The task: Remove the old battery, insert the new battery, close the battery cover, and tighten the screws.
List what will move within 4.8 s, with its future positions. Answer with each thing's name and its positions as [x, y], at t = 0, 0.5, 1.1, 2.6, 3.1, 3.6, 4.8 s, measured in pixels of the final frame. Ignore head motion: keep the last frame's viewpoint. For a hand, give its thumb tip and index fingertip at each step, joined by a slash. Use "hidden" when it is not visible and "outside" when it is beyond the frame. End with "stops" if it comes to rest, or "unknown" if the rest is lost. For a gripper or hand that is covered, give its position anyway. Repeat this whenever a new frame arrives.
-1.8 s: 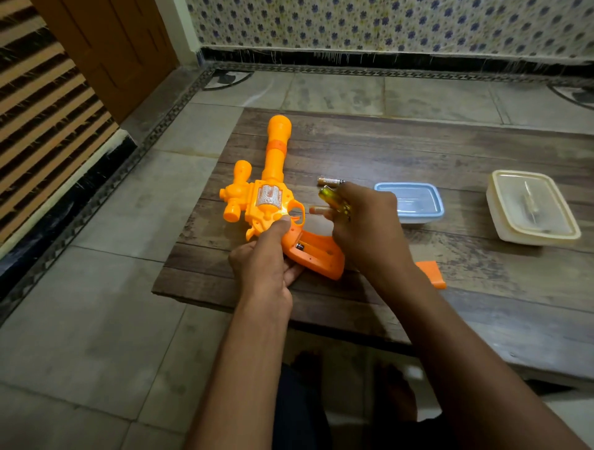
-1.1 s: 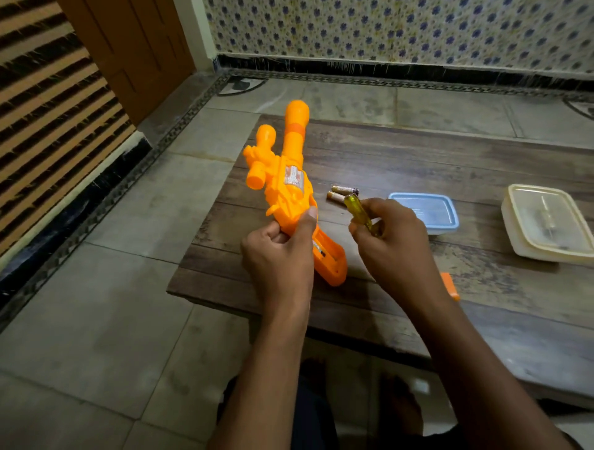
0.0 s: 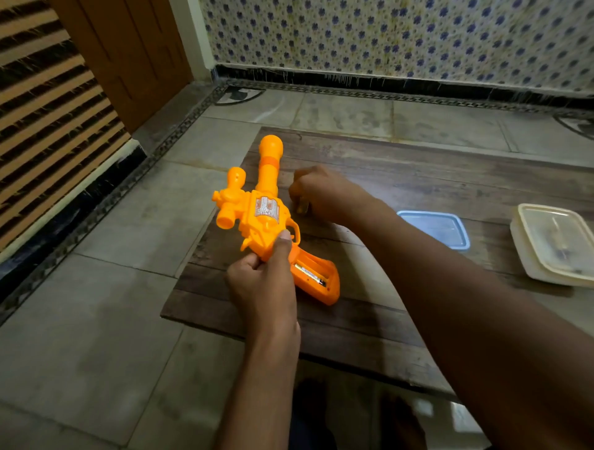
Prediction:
orange toy gun: [265, 215] [310, 194] [319, 192] [269, 223] stops
yellow screwdriver: [303, 206] hidden hidden [328, 190] stops
small white container: [436, 235] [436, 235] [436, 235] [436, 235] [423, 236] [443, 220] [429, 215]
blue lid: [435, 228] [435, 228] [435, 228] [435, 228] [418, 228] [429, 212] [418, 199]
AA battery: [311, 276] hidden hidden [343, 212] stops
left hand: [286, 232]/[292, 243] [331, 220]/[308, 214] [337, 216]/[304, 215] [351, 236]/[354, 234] [418, 248]/[423, 208] [446, 229]/[437, 236] [406, 209]/[403, 229]
right hand: [311, 197]/[301, 200] [338, 254]/[315, 255] [319, 273]/[311, 265] [399, 235]/[395, 224] [464, 229]/[458, 212] [464, 197]/[450, 189] [448, 204]/[435, 190]

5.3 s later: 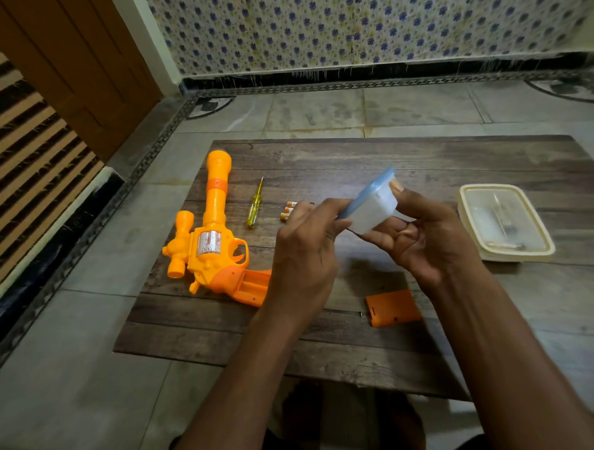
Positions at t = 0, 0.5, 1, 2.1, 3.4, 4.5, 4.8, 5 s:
small white container: [372, 207] [378, 215] [374, 208] [377, 216] [379, 217] [378, 225] stops
blue lid: [367, 193] [369, 198] [300, 180] [333, 167] [351, 173] stops
AA battery: [297, 204] [297, 204] hidden hidden [322, 211] [376, 208] [384, 222] [385, 222]
AA battery: [290, 211] [290, 211] hidden hidden hidden [373, 219] [375, 224] [377, 224]
AA battery: [286, 217] [286, 217] hidden hidden hidden [368, 229] stops
left hand: [328, 220]/[341, 204] [336, 218]/[346, 199] [266, 191]/[282, 194] [323, 180]/[328, 177] [325, 217]/[318, 201] [377, 213]/[380, 201] [378, 209]/[378, 197] [381, 209]/[379, 206]
right hand: [393, 188]/[374, 190] [400, 199]/[380, 197] [389, 203]/[380, 177] [352, 244]/[387, 228] [388, 218]/[398, 214] stops

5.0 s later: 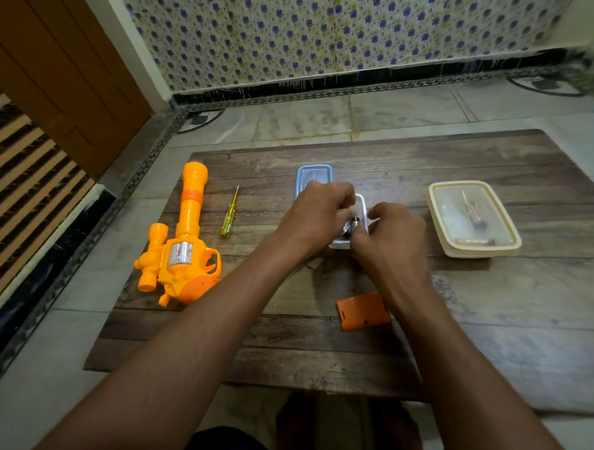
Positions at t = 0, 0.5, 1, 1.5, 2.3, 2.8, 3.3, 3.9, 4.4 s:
small white container: [349, 225] [343, 223] [342, 220] [344, 221] [346, 229] [348, 230] [334, 228] [352, 230] [332, 224]
blue lid: [314, 176] [314, 176] [317, 182] [321, 180] [346, 222] [349, 223] [335, 221] [353, 221] [332, 217]
AA battery: [347, 226] [348, 214] [347, 219] [347, 219] hidden hidden hidden hidden hidden
left hand: [352, 212]/[350, 208] [333, 216]/[344, 207] [314, 196]/[309, 177] [319, 207]/[321, 152] [349, 255]/[339, 193] [346, 255]/[340, 193] [322, 208]/[325, 200] [322, 196]/[339, 210] [303, 183]/[327, 208]
right hand: [359, 220]/[368, 216] [357, 220]/[365, 217] [358, 222]/[366, 217] [360, 223]/[367, 213] [365, 203]/[363, 228] [360, 217]/[358, 227] [351, 221]/[344, 213] [384, 182]/[366, 222] [344, 194]/[338, 223]

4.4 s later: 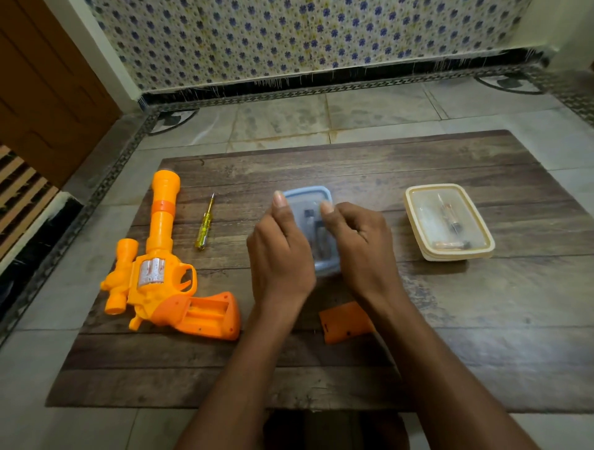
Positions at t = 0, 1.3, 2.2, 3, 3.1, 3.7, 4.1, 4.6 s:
small white container: [312, 236] [335, 193] stops
blue lid: [311, 229] [334, 185] stops
large white container: [447, 226] [436, 214] [301, 212] [288, 220] [288, 220] [294, 224] [298, 223] [320, 227]
beige-rimmed clear lid: [449, 219] [436, 204] [320, 204] [292, 201] [293, 198] [323, 188] [391, 167] [393, 192]
AA battery: hidden hidden hidden hidden hidden [291, 245] [292, 242] [314, 243]
AA battery: hidden hidden hidden hidden hidden [299, 248] [309, 248] [329, 251]
AA battery: hidden hidden hidden hidden hidden [294, 228] [308, 228] [328, 229]
left hand: [279, 194]/[306, 218] [325, 220]/[321, 192] [298, 195]/[299, 186] [263, 195]/[304, 202] [263, 192]/[303, 199] [272, 199]/[306, 212] [275, 200]/[320, 211] [298, 201]/[340, 215]
right hand: [322, 204]/[317, 233] [403, 231]/[421, 205] [320, 225]/[322, 198] [327, 239]/[309, 203] [333, 236]/[311, 202] [382, 206]/[366, 185] [448, 203]/[430, 172] [414, 236]/[393, 208]

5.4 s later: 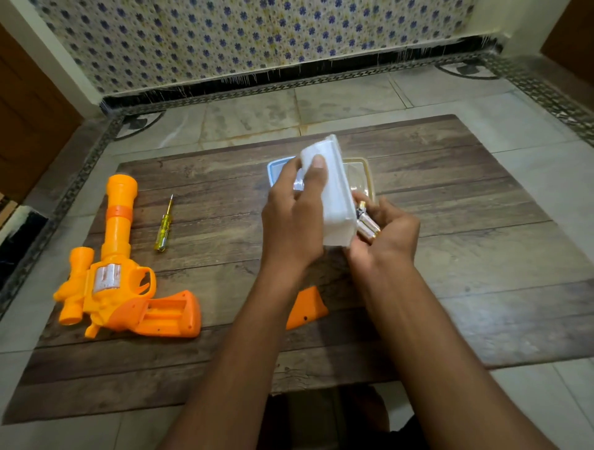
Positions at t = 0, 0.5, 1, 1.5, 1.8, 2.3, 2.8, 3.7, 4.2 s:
orange toy gun: [112, 277] [112, 277] [112, 277] [112, 277] [112, 277] [108, 268] [122, 273] [140, 260] [143, 260]
large white container: [331, 192] [324, 231] [377, 248] [392, 243] stops
AA battery: [366, 230] [366, 223] [366, 214] [366, 205] [317, 215] [255, 252] [201, 277] [190, 267] [186, 272]
AA battery: [368, 223] hidden hidden hidden hidden [269, 256] hidden hidden hidden
AA battery: [364, 212] [403, 205] [419, 182] [361, 191] [339, 195] [277, 229] [221, 250] [202, 237] hidden
left hand: [318, 155]/[322, 161] [321, 227]/[323, 218] [357, 234]/[359, 244] [337, 222]/[334, 236] [257, 232]/[265, 251] [148, 278]/[129, 271] [145, 282]/[60, 297] [144, 253]/[118, 278] [149, 252]/[128, 275]
right hand: [370, 195]/[349, 187] [398, 191]/[381, 190] [419, 168]/[400, 161] [362, 171]/[354, 175] [315, 187]/[315, 191] [254, 227]/[249, 226] [203, 248]/[193, 257] [197, 246]/[186, 248] [205, 259]/[184, 260]

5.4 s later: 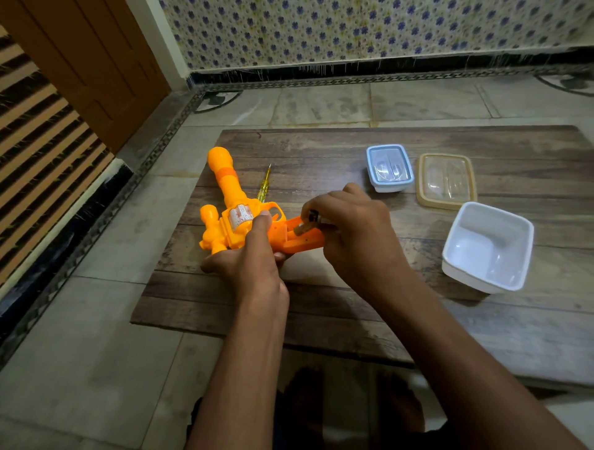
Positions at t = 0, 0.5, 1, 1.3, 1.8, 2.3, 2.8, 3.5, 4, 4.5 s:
AA battery: [303, 227] [306, 232] [307, 236] [307, 235] [285, 228] [294, 235] [295, 237] [299, 239] [296, 237] [296, 232]
AA battery: hidden hidden hidden [365, 217] [363, 210] [363, 209] [357, 204] [315, 227] [305, 232] [311, 224]
AA battery: [315, 217] [303, 242] [376, 189] [374, 193] [377, 187] [379, 191] [374, 184] hidden hidden [355, 183]
left hand: [265, 210]/[234, 230] [273, 211]/[240, 226] [267, 210]/[229, 235] [268, 212]/[230, 235] [262, 208]/[246, 219] [268, 211]/[240, 232] [270, 209]/[239, 229] [274, 208]/[233, 230] [271, 207]/[231, 229] [266, 207]/[236, 233]
right hand: [328, 228]/[307, 219] [309, 244]/[296, 232] [359, 187]/[343, 192] [360, 190]/[346, 199] [364, 190]/[345, 191] [360, 193]/[352, 189] [361, 184]/[348, 184] [328, 223]/[309, 219] [320, 231]/[299, 225] [344, 181]/[330, 179]

